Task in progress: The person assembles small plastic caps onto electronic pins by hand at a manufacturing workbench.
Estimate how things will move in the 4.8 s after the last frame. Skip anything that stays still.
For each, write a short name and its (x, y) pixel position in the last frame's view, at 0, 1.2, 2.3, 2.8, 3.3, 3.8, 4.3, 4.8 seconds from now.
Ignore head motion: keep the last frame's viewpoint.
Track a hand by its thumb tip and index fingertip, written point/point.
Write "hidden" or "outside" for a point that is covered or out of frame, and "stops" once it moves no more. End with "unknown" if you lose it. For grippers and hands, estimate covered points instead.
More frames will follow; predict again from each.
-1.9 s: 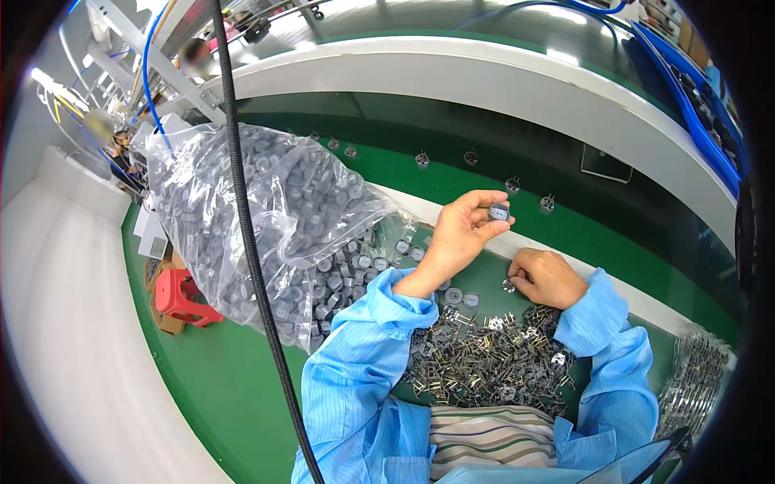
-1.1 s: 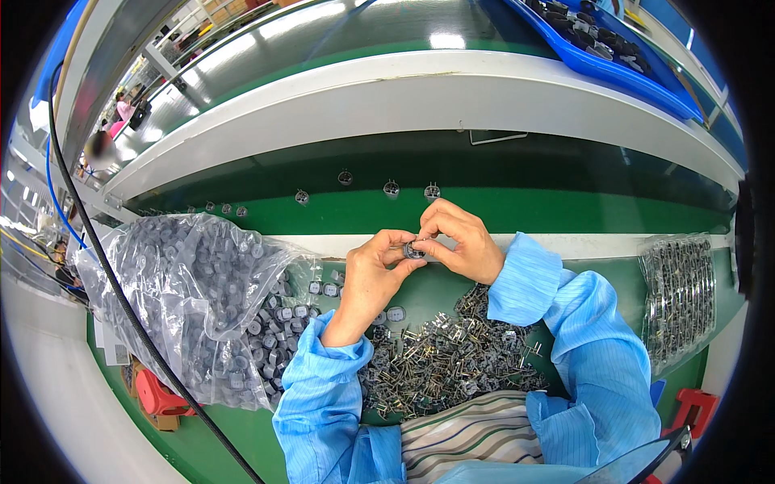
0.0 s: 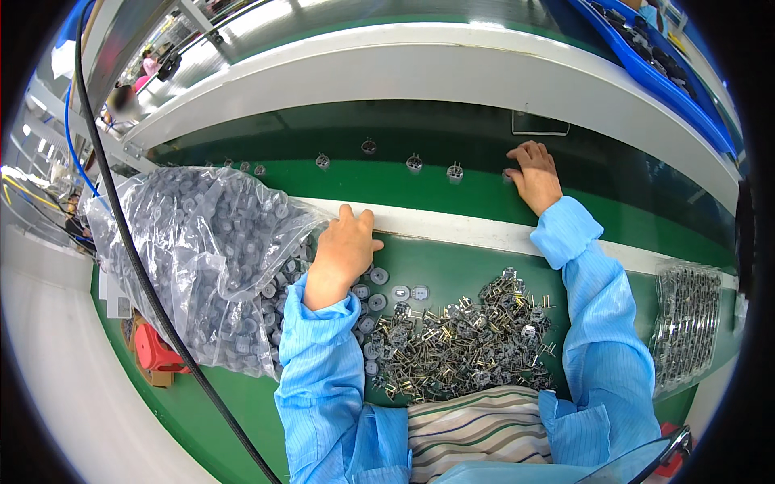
grey plastic cap: (507, 177) (469, 173) stops
metal pin insert: (509, 174) (469, 169) stops
grey plastic cap: hidden (387, 200) (393, 200) (421, 213) (451, 232) (456, 233) (475, 201) (493, 170)
metal pin insert: hidden hidden (436, 262) (452, 252) (459, 229) (458, 232) (476, 199) (493, 167)
left hand: (375, 244)/(364, 226) (421, 199)/(419, 171) (413, 208)/(409, 173) (422, 223)/(425, 200) (450, 242)/(444, 219) (449, 241)/(448, 217) (423, 296)/(432, 272) (422, 257)/(424, 241)
right hand: (512, 165)/(515, 157) (465, 326)/(463, 316) (449, 274)/(452, 265) (451, 249)/(454, 244) (454, 228)/(471, 228) (448, 234)/(445, 222) (518, 161)/(521, 146) (458, 327)/(458, 316)

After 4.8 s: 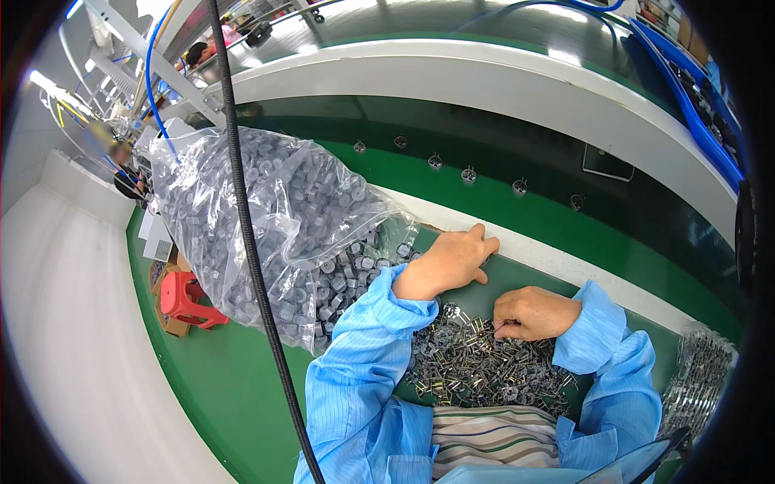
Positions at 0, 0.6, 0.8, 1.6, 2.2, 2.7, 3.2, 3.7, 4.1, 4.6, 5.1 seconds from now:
grey plastic cap: hidden (492, 219) (505, 224) (552, 246) (562, 208) (577, 196) stops
metal pin insert: hidden (519, 272) (528, 270) (557, 245) (564, 204) (577, 193) stops
grey plastic cap: hidden hidden (474, 228) (496, 248) (499, 235) (512, 226) (496, 212) (498, 215) (500, 222) (517, 243) (517, 235)
metal pin insert: hidden hidden hidden hidden hidden hidden hidden (509, 259) (512, 270) (518, 242) (526, 243)
left hand: (481, 268)/(487, 253) (477, 231)/(483, 205) (485, 237)/(489, 212) (509, 262)/(509, 239) (518, 237)/(512, 230) (521, 225)/(532, 226) (505, 217)/(507, 196) (507, 230)/(507, 200) (504, 236)/(509, 207) (518, 250)/(515, 227) (512, 248)/(520, 218)
right hand: (499, 342)/(502, 331) (516, 274)/(522, 274) (520, 277)/(520, 264) (516, 250)/(527, 243) (560, 207)/(563, 203) (514, 339)/(510, 325) (514, 273)/(518, 267) (511, 266)/(522, 258) (514, 264)/(519, 253) (521, 241)/(529, 239) (530, 237)/(537, 235)

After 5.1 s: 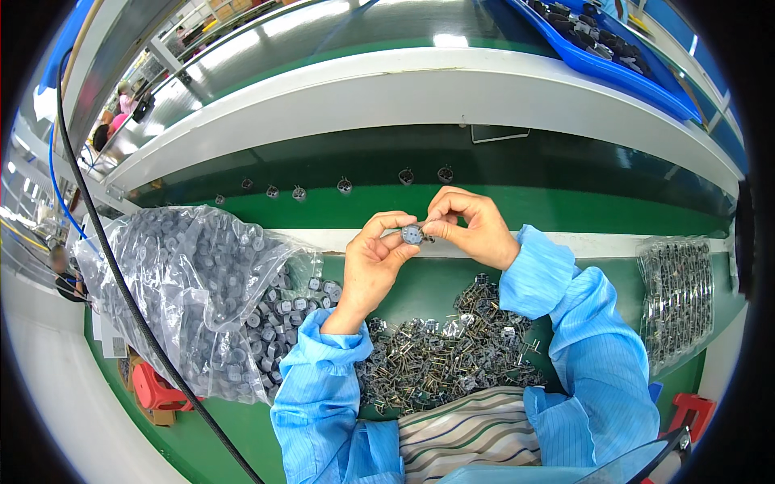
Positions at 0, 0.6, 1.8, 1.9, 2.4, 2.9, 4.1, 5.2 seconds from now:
grey plastic cap: (412, 235) (417, 246) (422, 186) stops
metal pin insert: (427, 237) (419, 244) (422, 182) stops
grey plastic cap: hidden hidden hidden hidden hidden (384, 245) (480, 181) (454, 182)
metal pin insert: hidden hidden hidden hidden hidden (427, 280) (481, 179) (454, 179)
grey plastic cap: hidden hidden hidden hidden hidden (382, 247) (376, 230) (393, 225)
left hand: (414, 247)/(411, 216) (422, 247)/(417, 231) (332, 284)/(333, 267) (336, 283)/(337, 265) (358, 273)/(354, 257) (403, 248)/(395, 228) (390, 224)/(397, 215) (407, 236)/(405, 204)
right hand: (427, 231)/(434, 226) (419, 241)/(420, 236) (506, 273)/(505, 266) (487, 266)/(489, 257) (435, 263)/(444, 258) (439, 269)/(439, 263) (482, 177)/(482, 172) (434, 288)/(431, 284)

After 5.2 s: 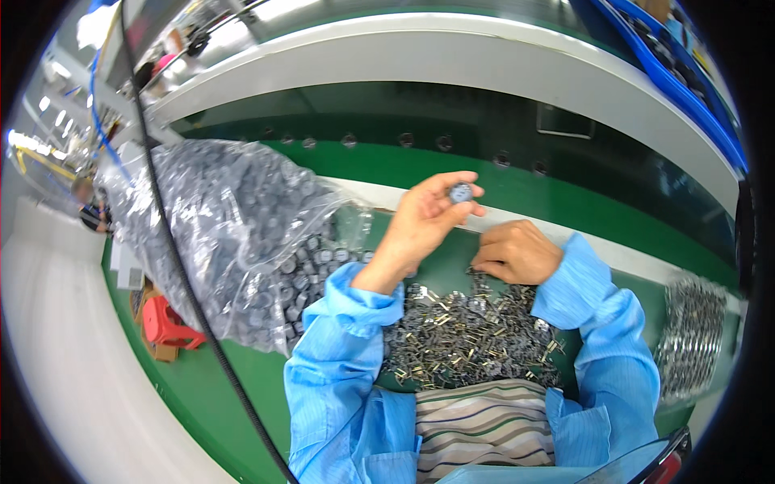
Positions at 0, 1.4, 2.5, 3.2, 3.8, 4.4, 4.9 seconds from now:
grey plastic cap: (460, 192) (506, 217) (518, 221) (517, 218) (544, 173) (550, 170) (550, 170)
metal pin insert: (477, 273) (528, 217) (550, 221) (551, 216) (546, 171) (551, 167) (551, 167)
grey plastic cap: hidden hidden hidden hidden hidden (419, 257) (425, 229)
left hand: (473, 206)/(475, 174) (482, 237)/(470, 204) (476, 232)/(481, 214) (474, 230)/(479, 213) (445, 232)/(444, 214) (414, 264)/(424, 249) (432, 239)/(433, 215)
right hand: (483, 265)/(480, 261) (487, 222)/(494, 216) (490, 224)/(503, 220) (489, 225)/(505, 221) (523, 180)/(524, 171) (468, 280)/(462, 270) (480, 271)/(474, 264)

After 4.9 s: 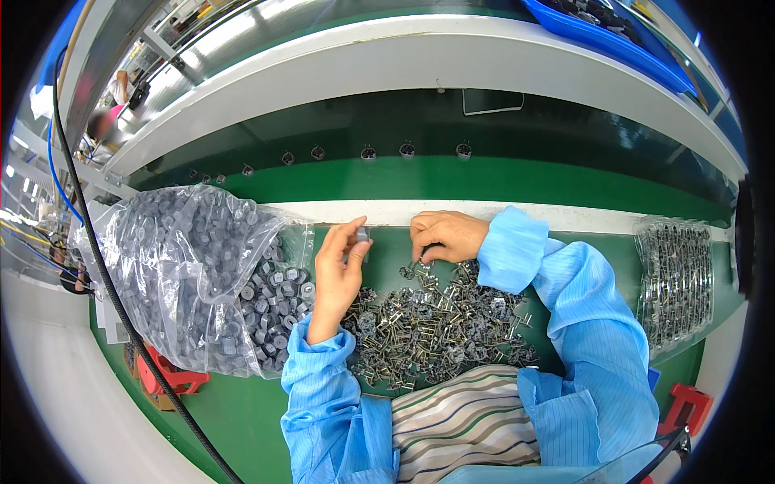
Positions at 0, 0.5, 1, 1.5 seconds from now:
grey plastic cap: (361, 235) (384, 249) (393, 254) (397, 250)
metal pin insert: (408, 271) (419, 241) (404, 247) (407, 245)
left hand: (369, 243)/(366, 220) (388, 258)/(380, 227) (396, 266)/(387, 237) (396, 261)/(388, 242)
right hand: (426, 264)/(419, 258) (422, 237)/(421, 230) (405, 265)/(397, 247) (405, 259)/(398, 240)

